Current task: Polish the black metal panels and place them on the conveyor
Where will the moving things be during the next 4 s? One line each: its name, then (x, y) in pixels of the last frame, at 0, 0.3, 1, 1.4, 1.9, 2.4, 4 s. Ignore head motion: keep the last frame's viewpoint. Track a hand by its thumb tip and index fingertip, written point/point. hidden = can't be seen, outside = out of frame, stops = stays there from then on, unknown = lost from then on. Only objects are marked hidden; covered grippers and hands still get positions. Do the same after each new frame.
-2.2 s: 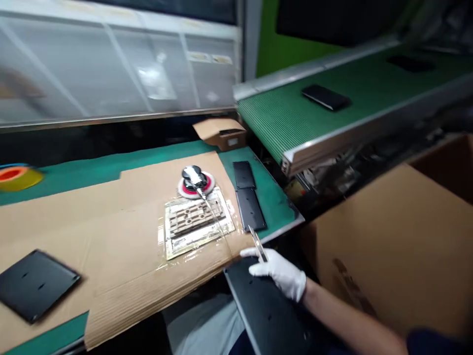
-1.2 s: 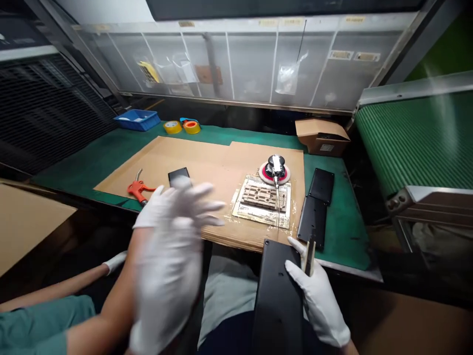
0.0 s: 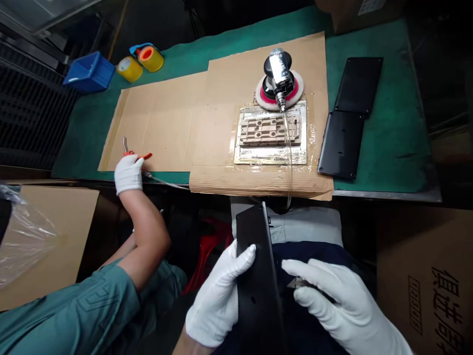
black metal panel: (258, 281) (260, 284) (261, 283) (260, 283) (261, 281) (246, 243) (272, 136)
metal utility knife: (307, 286) (303, 288) (301, 294) (298, 290) (300, 292) (377, 175) (370, 167)
left hand: (262, 252)/(259, 240) (263, 253)/(264, 239) (260, 254)/(260, 247) (260, 254)/(261, 247) (260, 255)/(258, 247) (239, 234)/(235, 214) (271, 152)/(279, 118)
right hand: (302, 299)/(285, 268) (296, 296)/(280, 279) (295, 302)/(280, 289) (292, 298)/(280, 290) (291, 299)/(281, 291) (363, 177)/(365, 164) (268, 76)/(273, 59)

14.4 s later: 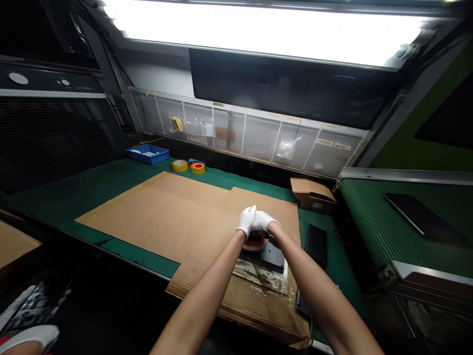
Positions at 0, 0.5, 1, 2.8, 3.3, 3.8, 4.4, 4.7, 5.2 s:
black metal panel: (266, 253) (266, 253) (266, 253) (236, 235) (216, 238) (179, 227) (183, 228) stops
black metal panel: (419, 217) (419, 217) (419, 217) (419, 217) (368, 194) (345, 183) outside outside outside
pneumatic polisher with red and white pad: hidden (274, 258) (267, 259) (290, 231) stops
metal utility knife: (344, 312) (344, 312) (344, 312) (344, 312) (344, 312) (344, 312) (344, 312) (352, 317) outside

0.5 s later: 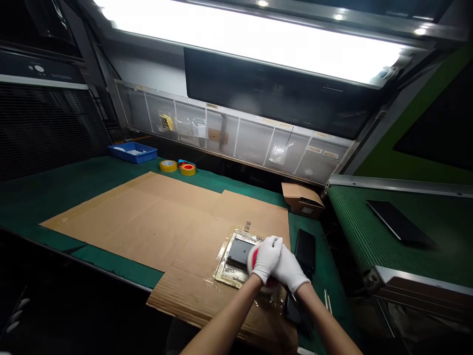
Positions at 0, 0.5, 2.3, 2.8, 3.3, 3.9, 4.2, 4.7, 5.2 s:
black metal panel: (242, 253) (242, 253) (227, 239) (206, 243) (165, 230) (170, 231) stops
black metal panel: (398, 223) (398, 223) (398, 223) (354, 200) (335, 189) outside outside outside outside
pneumatic polisher with red and white pad: (264, 262) (257, 263) (280, 235) stops
metal utility knife: (328, 304) (328, 304) (328, 304) (328, 304) (328, 304) (328, 304) (338, 320) outside outside
left hand: (280, 233)/(284, 238) (267, 239)/(272, 240) (209, 233)/(233, 225) (194, 237)/(212, 228) (156, 236)/(145, 230) outside/(264, 342) outside/(237, 349) outside outside
right hand: (269, 253)/(271, 240) (259, 260)/(261, 246) unknown

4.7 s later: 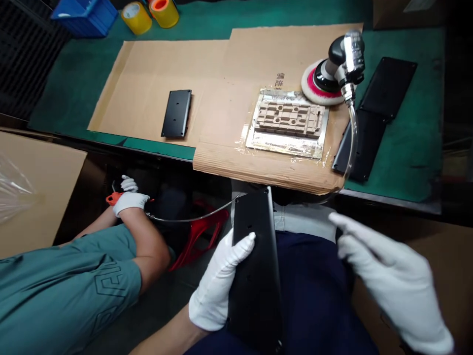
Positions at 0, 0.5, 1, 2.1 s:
black metal panel: (255, 268) (266, 278) (265, 276) (249, 204)
metal utility knife: (361, 213) (312, 283) (310, 285) (402, 160)
left hand: (259, 234)/(257, 233) (272, 244)/(271, 240) (273, 244)/(270, 239) (243, 182)/(238, 176)

